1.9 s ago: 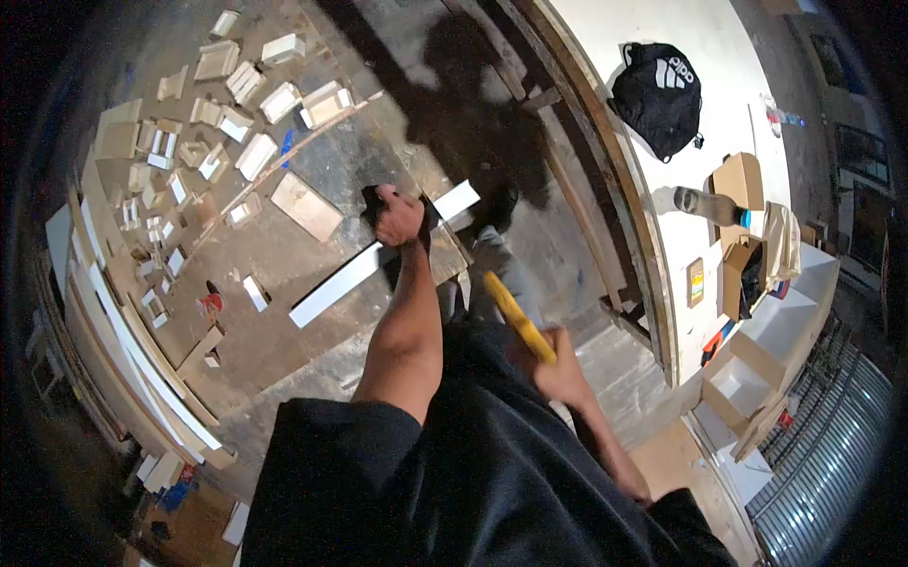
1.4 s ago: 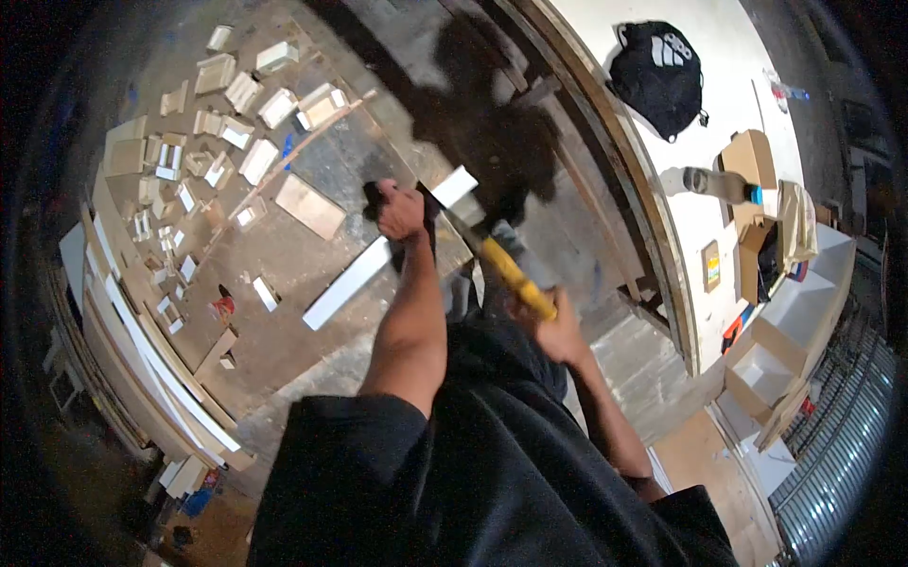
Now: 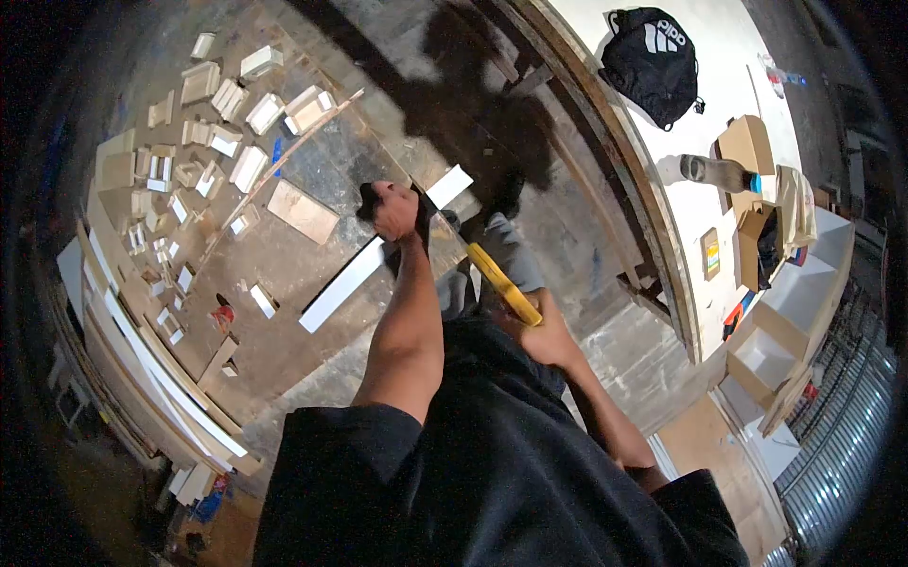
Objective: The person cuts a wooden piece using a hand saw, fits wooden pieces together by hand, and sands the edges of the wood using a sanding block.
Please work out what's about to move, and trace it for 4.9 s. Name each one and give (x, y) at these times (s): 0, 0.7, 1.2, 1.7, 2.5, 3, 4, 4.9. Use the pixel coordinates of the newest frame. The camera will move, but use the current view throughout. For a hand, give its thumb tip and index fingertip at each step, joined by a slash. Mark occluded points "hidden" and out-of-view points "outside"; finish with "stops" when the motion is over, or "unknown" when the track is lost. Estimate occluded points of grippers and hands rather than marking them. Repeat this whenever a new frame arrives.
yellow-handled hand saw: (471, 249) (465, 239) (489, 262) (468, 250) (491, 276) (451, 223) (444, 161) (531, 130)
small white-faced wood piece: (450, 186) (450, 186) (450, 186) (450, 186) (450, 186) (450, 186) (446, 188) (510, 162)
right hand: (504, 316)/(514, 318) (500, 305)/(513, 296) (513, 339)/(528, 327) (494, 317)/(516, 306) (513, 345)/(527, 337) (473, 283)/(501, 270) (458, 178)/(469, 187) (529, 159)/(538, 165)

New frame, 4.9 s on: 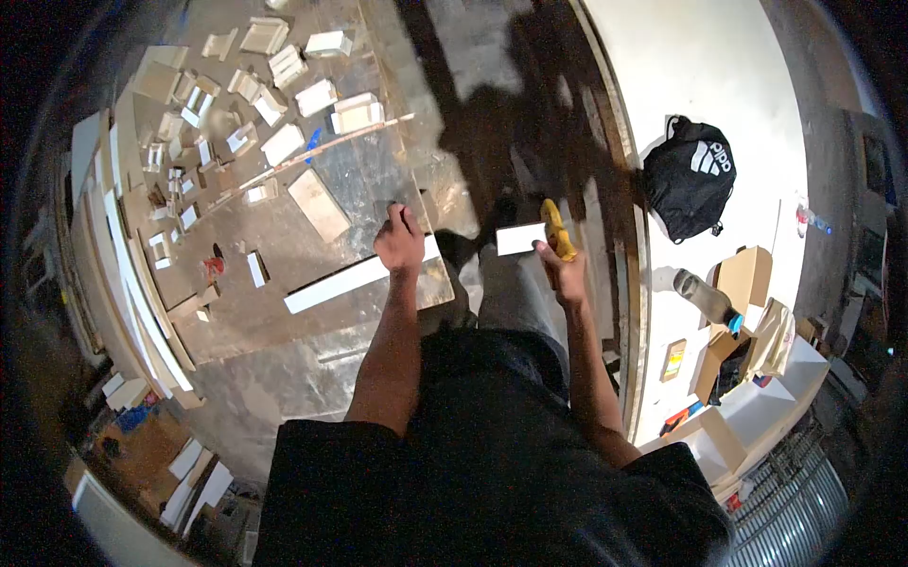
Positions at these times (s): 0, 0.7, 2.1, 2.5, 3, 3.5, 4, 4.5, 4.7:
yellow-handled hand saw: (550, 218) (517, 231) (340, 282) (342, 271) (325, 279) (307, 282) stops
small white-faced wood piece: (521, 240) (483, 269) (257, 371) (248, 369) (216, 352) (199, 346) (193, 355) stops
left hand: (405, 212)/(400, 210) (488, 286)/(477, 261) (247, 387)/(255, 369) (232, 382)/(245, 368) (211, 370)/(211, 352) (198, 358)/(192, 347) (193, 365)/(182, 354) (198, 370)/(189, 360) (198, 367)/(190, 357)
right hand: (538, 245)/(544, 251) (509, 260)/(517, 269) (306, 343)/(319, 327) (307, 330)/(316, 318) (279, 323)/(295, 314) (263, 321)/(275, 313) (184, 322)/(180, 308) stops

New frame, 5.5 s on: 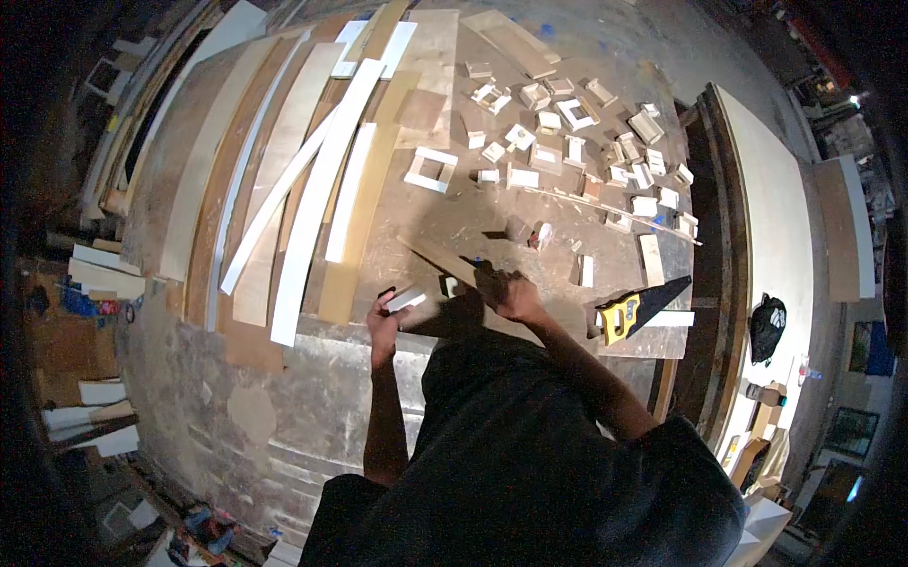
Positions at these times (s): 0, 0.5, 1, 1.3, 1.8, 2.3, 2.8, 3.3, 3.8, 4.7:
small white-faced wood piece: (406, 301) (427, 311) (374, 282) (370, 297) (379, 289) (419, 291) (466, 301) (510, 310) (511, 299) (522, 305)
square plywood board: (421, 111) (421, 111) (421, 111) (424, 106) (424, 112) (457, 240) (570, 317) (591, 324) (565, 310) (552, 300)
left hand: (410, 308)/(395, 292) (433, 317)/(419, 305) (374, 290)/(369, 277) (373, 303)/(362, 292) (375, 298)/(365, 286) (421, 292)/(419, 279) (524, 327)/(521, 317) (509, 319)/(510, 301) (515, 309)/(507, 288) (525, 312)/(514, 292)
right hand: (484, 302)/(491, 277) (487, 288)/(496, 266) (408, 165)/(431, 145) (390, 112)/(432, 97) (407, 99)/(431, 104) (494, 215)/(443, 211) (633, 319)/(598, 296) (628, 347)/(610, 308) (580, 336)/(589, 295) (577, 326)/(583, 318)

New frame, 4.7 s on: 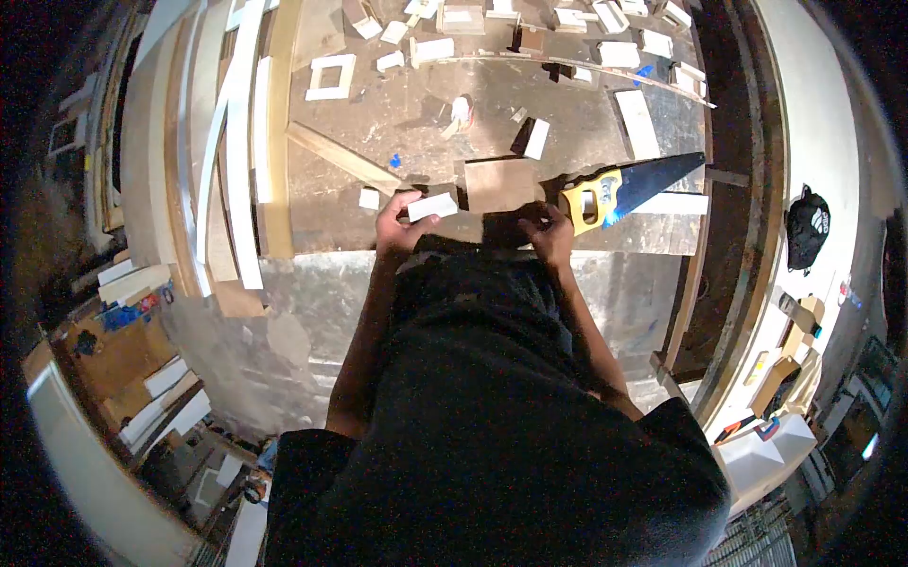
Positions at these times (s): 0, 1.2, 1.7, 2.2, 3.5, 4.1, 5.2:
small white-faced wood piece: (433, 208) (436, 206) (434, 203) (449, 202) (448, 191) (486, 187) (502, 189)
square plywood board: (502, 186) (484, 190) (512, 212) (527, 213) (502, 203) (508, 214) (499, 212)
left hand: (436, 217)/(421, 195) (437, 219)/(424, 185) (431, 213)/(422, 187) (443, 218)/(432, 186) (456, 208)/(441, 183) (487, 200)/(482, 175) (498, 208)/(491, 175)
right hand: (523, 221)/(533, 209) (510, 208)/(499, 166) (521, 223)/(516, 187) (564, 187)/(533, 184) (519, 204)/(526, 200) (517, 205)/(526, 205) (528, 197)/(528, 171)

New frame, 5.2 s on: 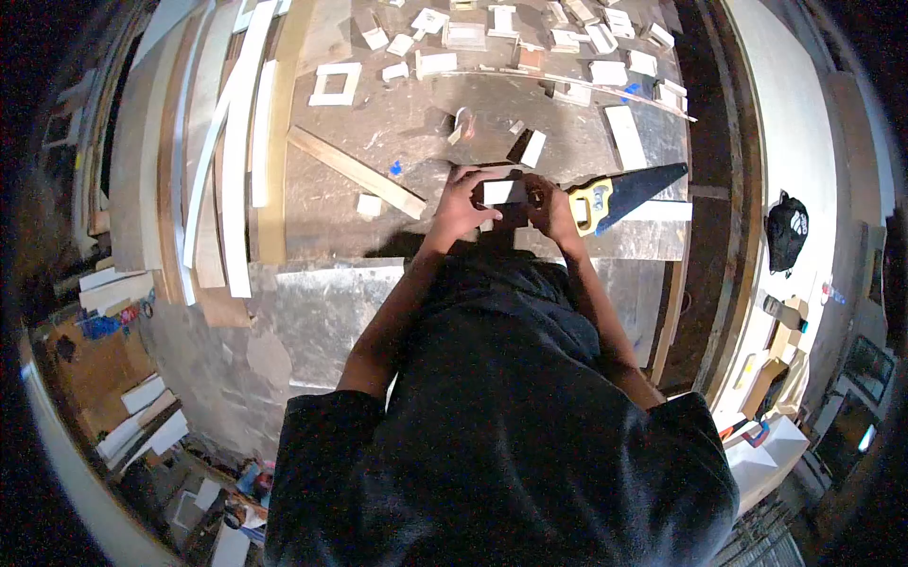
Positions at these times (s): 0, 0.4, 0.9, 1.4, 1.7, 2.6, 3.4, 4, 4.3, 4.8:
small white-faced wood piece: (504, 193) (503, 194) (502, 194) (498, 193) (500, 192) (494, 176) (494, 175) (514, 172) (513, 164) (512, 155)
square plywood board: (502, 214) (502, 216) (502, 216) (502, 214) (500, 215) (492, 208) (491, 207) (499, 200) stops
left hand: (501, 211)/(494, 178) (491, 209)/(485, 184) (487, 209)/(483, 186) (484, 202)/(472, 176) (482, 201)/(474, 174) (477, 197)/(470, 166) (486, 191)/(477, 157) (501, 227)/(463, 184) (501, 227)/(460, 178) (473, 225)/(479, 155)
right hand: (528, 202)/(527, 177) (529, 200)/(526, 178) (528, 206)/(525, 179) (522, 206)/(523, 185) (518, 204)/(520, 187) (514, 191)/(509, 165) (522, 194)/(520, 166) (528, 193)/(535, 173) (527, 183)/(532, 163) (527, 168)/(536, 160)

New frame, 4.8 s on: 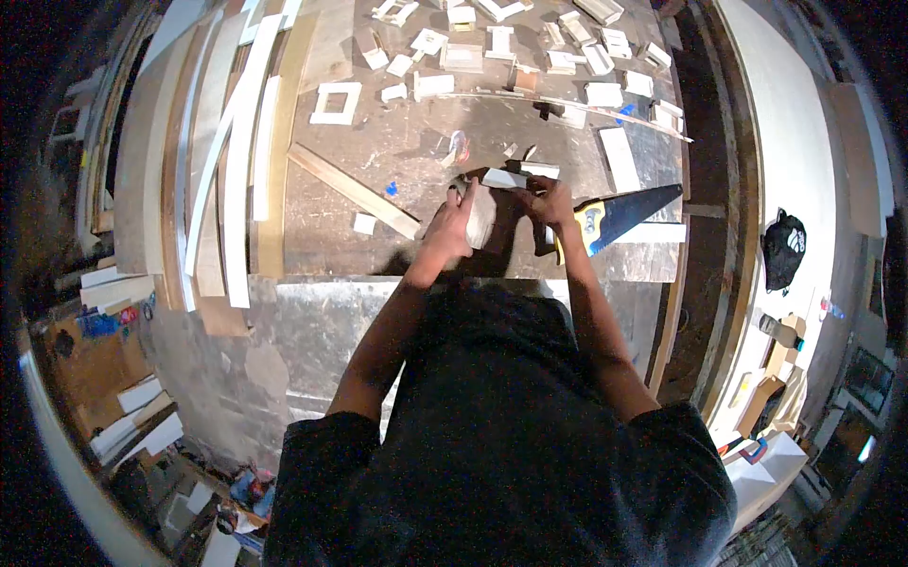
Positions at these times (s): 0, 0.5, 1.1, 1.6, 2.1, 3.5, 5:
small white-faced wood piece: (505, 179) (508, 187) (500, 184) (491, 188) (456, 189) (481, 191) (492, 212)
square plywood board: (490, 218) (488, 230) (462, 232) (448, 233) (426, 229) (424, 227) (454, 211)
left hand: (464, 247)/(472, 179) (466, 262)/(462, 190) (433, 203)/(468, 204) (434, 265)/(434, 213) (414, 268)/(427, 223) (410, 225)/(427, 211) (434, 190)/(442, 206)
right hand: (519, 192)/(529, 183) (527, 194)/(533, 183) (515, 208)/(519, 180) (510, 208)/(519, 195) (445, 228)/(448, 197) (490, 201)/(485, 175) (489, 203)/(488, 204)

